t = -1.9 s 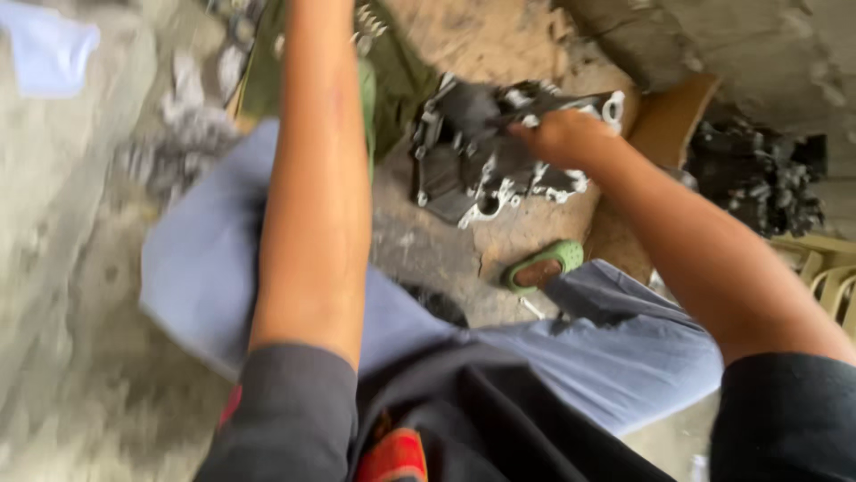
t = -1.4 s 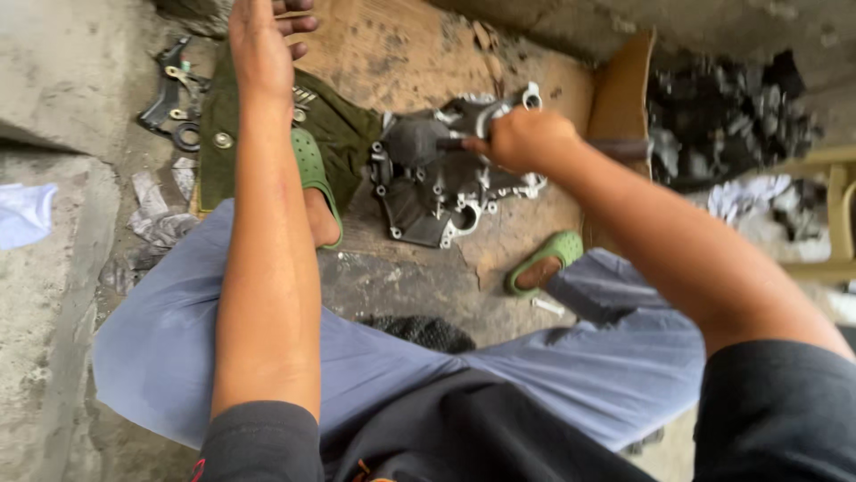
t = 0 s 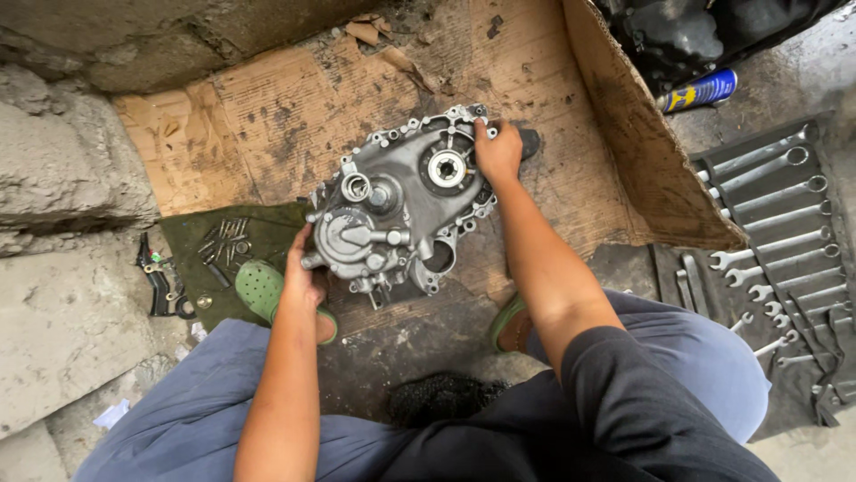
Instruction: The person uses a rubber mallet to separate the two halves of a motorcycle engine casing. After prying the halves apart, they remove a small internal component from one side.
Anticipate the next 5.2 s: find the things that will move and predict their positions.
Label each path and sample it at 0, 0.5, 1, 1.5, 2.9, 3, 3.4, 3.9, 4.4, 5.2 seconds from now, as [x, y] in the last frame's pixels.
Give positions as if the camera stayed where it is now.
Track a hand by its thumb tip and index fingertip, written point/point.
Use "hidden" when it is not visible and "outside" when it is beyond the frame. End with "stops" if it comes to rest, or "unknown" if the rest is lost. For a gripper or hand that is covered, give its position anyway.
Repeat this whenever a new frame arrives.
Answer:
silver metal engine casing: [399, 208] [401, 213] [400, 207] [406, 205] [385, 205] [388, 205] [386, 207] [379, 214] [364, 225] [369, 215]
left hand: [306, 215]/[336, 217] [318, 208]/[336, 209] [289, 228]/[312, 225] [292, 234]/[312, 240] [254, 186]/[278, 208] [262, 190]/[284, 214] [270, 184]/[284, 202] [285, 174]/[286, 182] [210, 216]/[221, 214] [252, 208]/[256, 209]
right hand: [475, 110]/[489, 118] [486, 120]/[496, 120] [486, 109]/[490, 112] [489, 114]/[498, 115] [476, 121]/[491, 119] [474, 117]/[495, 112] [458, 143]/[467, 132] [355, 192]/[367, 150] [365, 173]/[369, 129] [418, 144]/[422, 115]

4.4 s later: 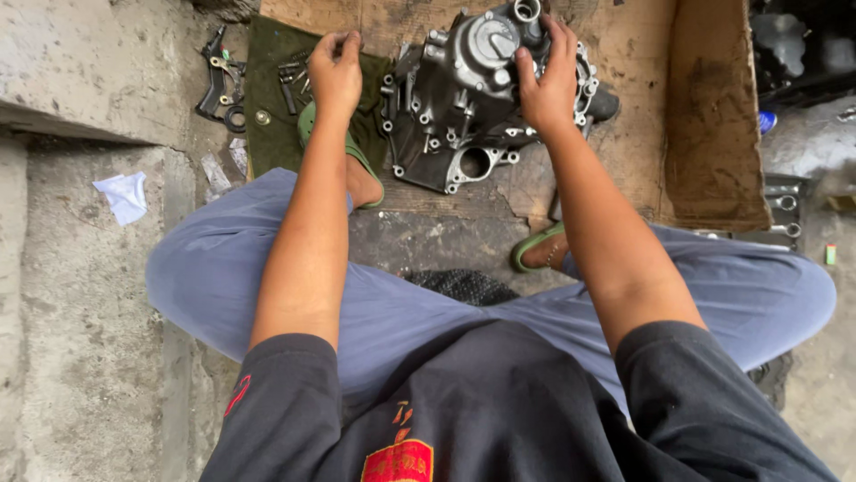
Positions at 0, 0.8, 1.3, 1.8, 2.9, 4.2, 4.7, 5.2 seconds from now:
black rubber mallet: [598, 107] [598, 107] [582, 125] [581, 123] outside [539, 83] [627, 73] [707, 72]
silver metal engine casing: [479, 96] [486, 90] [501, 83] [489, 93] [489, 85] [487, 101] [508, 85] [508, 86]
left hand: [361, 7]/[363, 17] [406, 18]/[401, 27] [456, 116]/[423, 47] [433, 124]/[404, 62] [468, 101]/[424, 34] [472, 108]/[428, 42] [476, 98]/[432, 26] [472, 100]/[429, 28]
right hand: [516, 40]/outside [565, 40]/[577, 18] [553, 179]/[577, 186] [551, 151]/[551, 152] [570, 108]/[588, 97] [578, 159]/[602, 140] [628, 114]/[652, 111] [674, 89]/[695, 83]

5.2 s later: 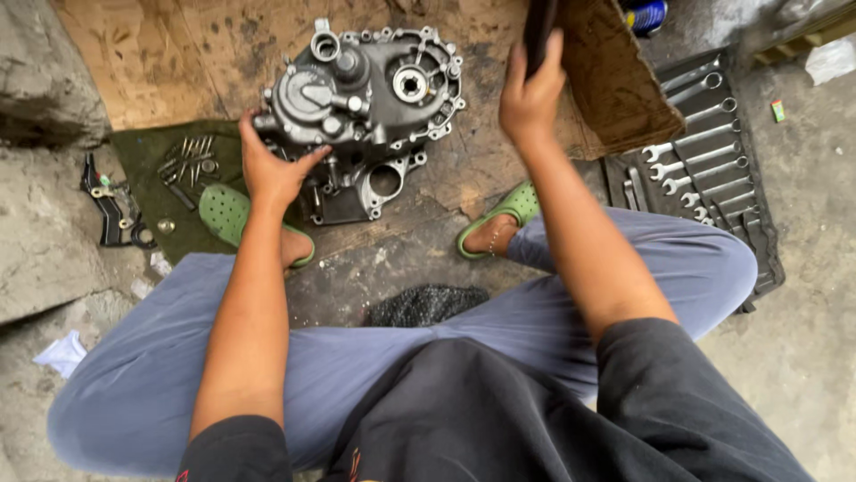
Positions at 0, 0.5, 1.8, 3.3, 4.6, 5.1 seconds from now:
black rubber mallet: [540, 19] [527, 43] [499, 77] stops
silver metal engine casing: [358, 114] [362, 110] [353, 135] [361, 120] [372, 128] [358, 102]
left hand: [330, 142]/[252, 97] [328, 141]/[251, 93] [223, 167]/[240, 160] [243, 111]/[257, 117] [251, 103]/[264, 117] [231, 35]/[249, 55]
right hand: [509, 55]/[529, 39] [525, 89]/[542, 98] [434, 89]/[453, 107] [421, 179]/[420, 192] [391, 195]/[412, 189] [374, 184]/[387, 188]

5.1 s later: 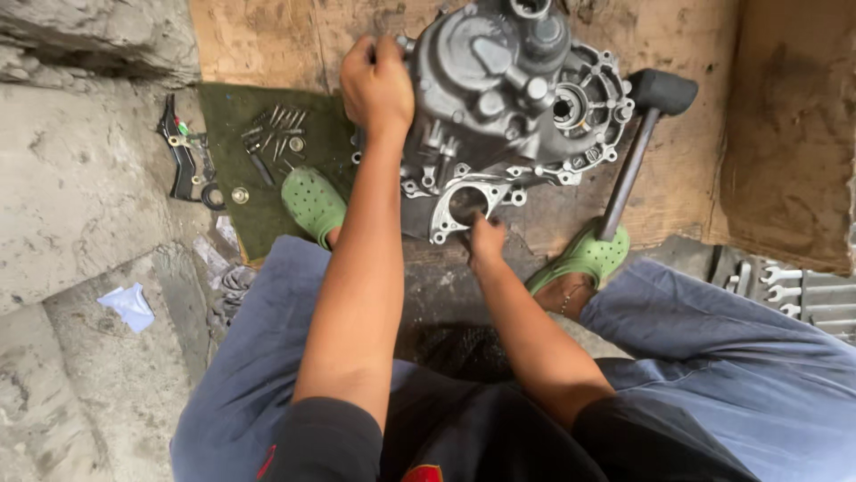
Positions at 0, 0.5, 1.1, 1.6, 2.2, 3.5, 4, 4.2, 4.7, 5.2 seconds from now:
silver metal engine casing: [492, 114] [505, 48] [470, 94] [469, 95] [528, 108] [534, 105] [575, 116] [581, 140] [567, 124] [549, 107]
left hand: [383, 16]/[392, 40] outside [326, 138]/[349, 134] [330, 143]/[354, 136] [376, 152]/[385, 148] [531, 105]/[467, 86] [554, 168]/[498, 140] [562, 206]/[508, 183] [536, 203]/[486, 191] [470, 41]/[480, 46]
right hand: [471, 195]/[480, 198] [545, 157]/[533, 163] [570, 50]/[564, 66] [571, 102]/[630, 47] [669, 96]/[712, 77] [601, 200]/[570, 218] [611, 195]/[629, 216] [700, 184]/[689, 170] [682, 138]/[642, 117] [647, 108]/[625, 101]

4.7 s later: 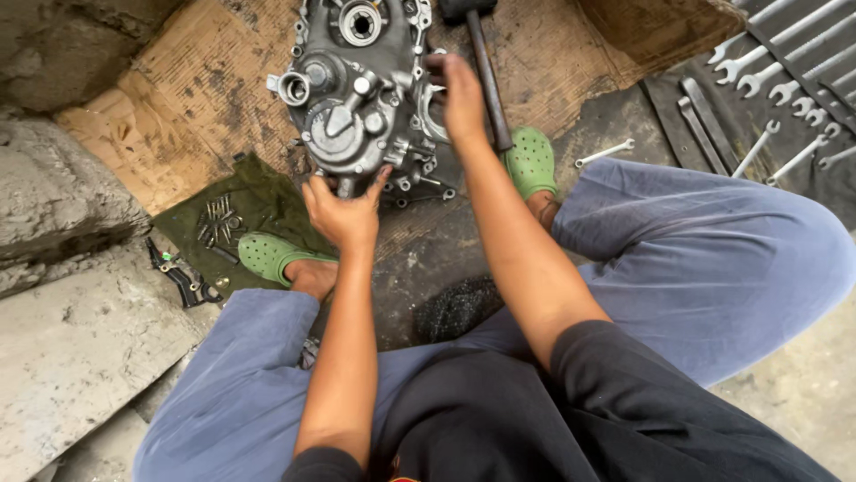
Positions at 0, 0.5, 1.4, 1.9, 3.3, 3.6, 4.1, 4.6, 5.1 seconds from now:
silver metal engine casing: [358, 96] [360, 90] [370, 104] [353, 88] [356, 86] [362, 89] [368, 86] [362, 77] [367, 82]
left hand: [387, 170]/[338, 187] [241, 93]/[274, 86] [297, 127]/[299, 127] [254, 76]/[280, 93] [290, 35]/[297, 47] [315, 63]/[315, 79] [308, 78]/[315, 83] [264, 55]/[281, 66] [261, 55]/[277, 55]
right hand: [454, 41]/[426, 46] [444, 32]/[439, 36] [430, 61]/[434, 57] [425, 46]/[404, 46] [421, 47]/[433, 93] [432, 70]/[434, 140] [430, 80]/[434, 125] [391, 70]/[403, 112] [390, 74]/[410, 96]

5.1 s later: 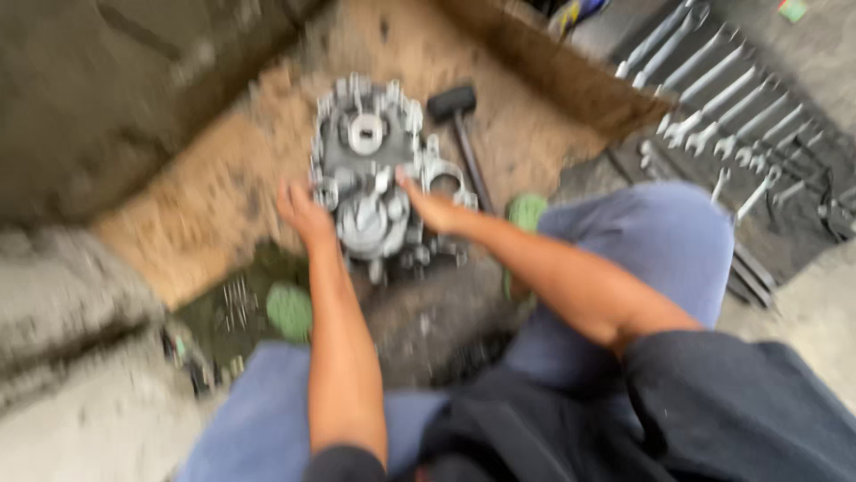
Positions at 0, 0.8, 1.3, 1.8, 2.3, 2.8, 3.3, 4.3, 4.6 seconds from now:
silver metal engine casing: [374, 181] [368, 190] [367, 194] [343, 222] [328, 236] [321, 236] [337, 233] stops
left hand: [287, 170]/[300, 168] [323, 241]/[327, 245] [317, 235]/[312, 247] [254, 228]/[238, 225] [235, 263]/[254, 261] [236, 284]/[256, 263] [259, 302]/[277, 289] [246, 322]/[270, 311] [234, 327]/[250, 314]
right hand: [395, 174]/[409, 187] [392, 171]/[407, 201] [403, 166]/[409, 166] [381, 229]/[381, 255] [350, 259]/[360, 270] [376, 130]/[392, 118] [373, 134]/[407, 129] [434, 107]/[413, 124] [419, 122]/[403, 144]

